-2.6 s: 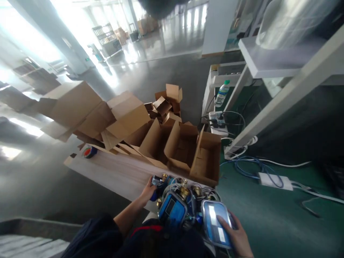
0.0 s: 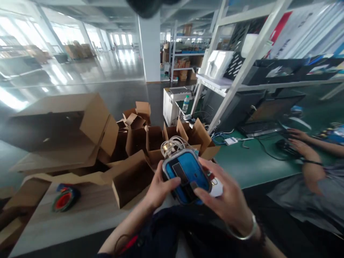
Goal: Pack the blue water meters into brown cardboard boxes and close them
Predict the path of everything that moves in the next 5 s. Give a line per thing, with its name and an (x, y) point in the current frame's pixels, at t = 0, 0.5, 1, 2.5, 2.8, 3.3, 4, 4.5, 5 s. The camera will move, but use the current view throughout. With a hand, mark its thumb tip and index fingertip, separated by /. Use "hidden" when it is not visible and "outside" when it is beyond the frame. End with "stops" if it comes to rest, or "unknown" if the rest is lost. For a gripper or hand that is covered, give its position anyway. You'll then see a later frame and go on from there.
blue water meter with cable: (185, 174) (144, 241) (159, 174) hidden (122, 212) (125, 201) (134, 198) stops
brown cardboard box: (133, 180) (133, 180) (133, 180) (121, 193) (125, 193) (133, 189) (134, 190) (137, 187) (138, 198)
left hand: (181, 180)/(173, 163) (152, 190)/(165, 175) (129, 155)/(131, 155) (129, 180)/(133, 184) (118, 191)/(108, 189) (115, 214)/(118, 205) (117, 195)/(118, 191) (123, 199)/(110, 197) (115, 210)/(118, 208)

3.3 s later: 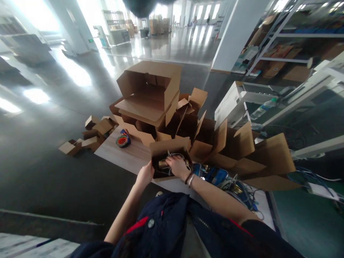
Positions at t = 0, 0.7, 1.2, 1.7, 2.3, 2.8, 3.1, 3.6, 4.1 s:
brown cardboard box: (170, 160) (170, 161) (171, 160) (170, 169) (170, 173) (166, 168) (167, 168) (170, 170) (124, 163)
left hand: (152, 168)/(155, 163) (157, 157)/(158, 154) (158, 162)/(150, 155) (151, 165)/(153, 165) (168, 191)/(168, 165) (166, 173)/(171, 163) (168, 181)/(169, 168) (169, 190)/(167, 175) (133, 163)/(127, 159)
right hand: (171, 165)/(165, 163) (163, 164)/(164, 163) (191, 154)/(190, 147) (185, 163)/(183, 153) (186, 184)/(173, 162) (181, 178)/(170, 160) (181, 177)/(170, 165) (180, 167)/(183, 157) (156, 154)/(150, 149)

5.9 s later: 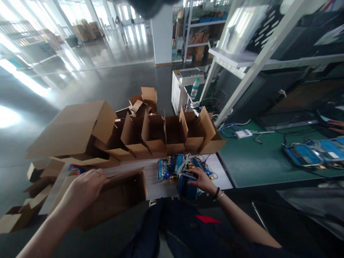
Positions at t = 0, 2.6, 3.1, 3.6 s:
blue water meter with cable: (188, 185) hidden hidden (117, 182)
brown cardboard box: (113, 197) (118, 172) (128, 180) (141, 181)

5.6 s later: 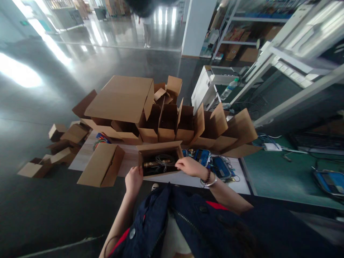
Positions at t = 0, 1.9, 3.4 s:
left hand: (140, 167)/(140, 173) (141, 161)/(142, 157) (154, 179)/(155, 167)
right hand: (179, 165)/(178, 169) (170, 157)/(171, 155) (168, 175)/(158, 163)

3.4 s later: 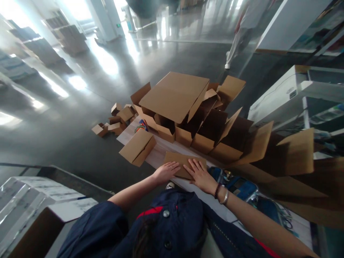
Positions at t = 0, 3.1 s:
brown cardboard box: (184, 166) (148, 153)
brown cardboard box: (175, 97) (205, 155)
left hand: (175, 178)/(180, 167) (212, 168)/(215, 163)

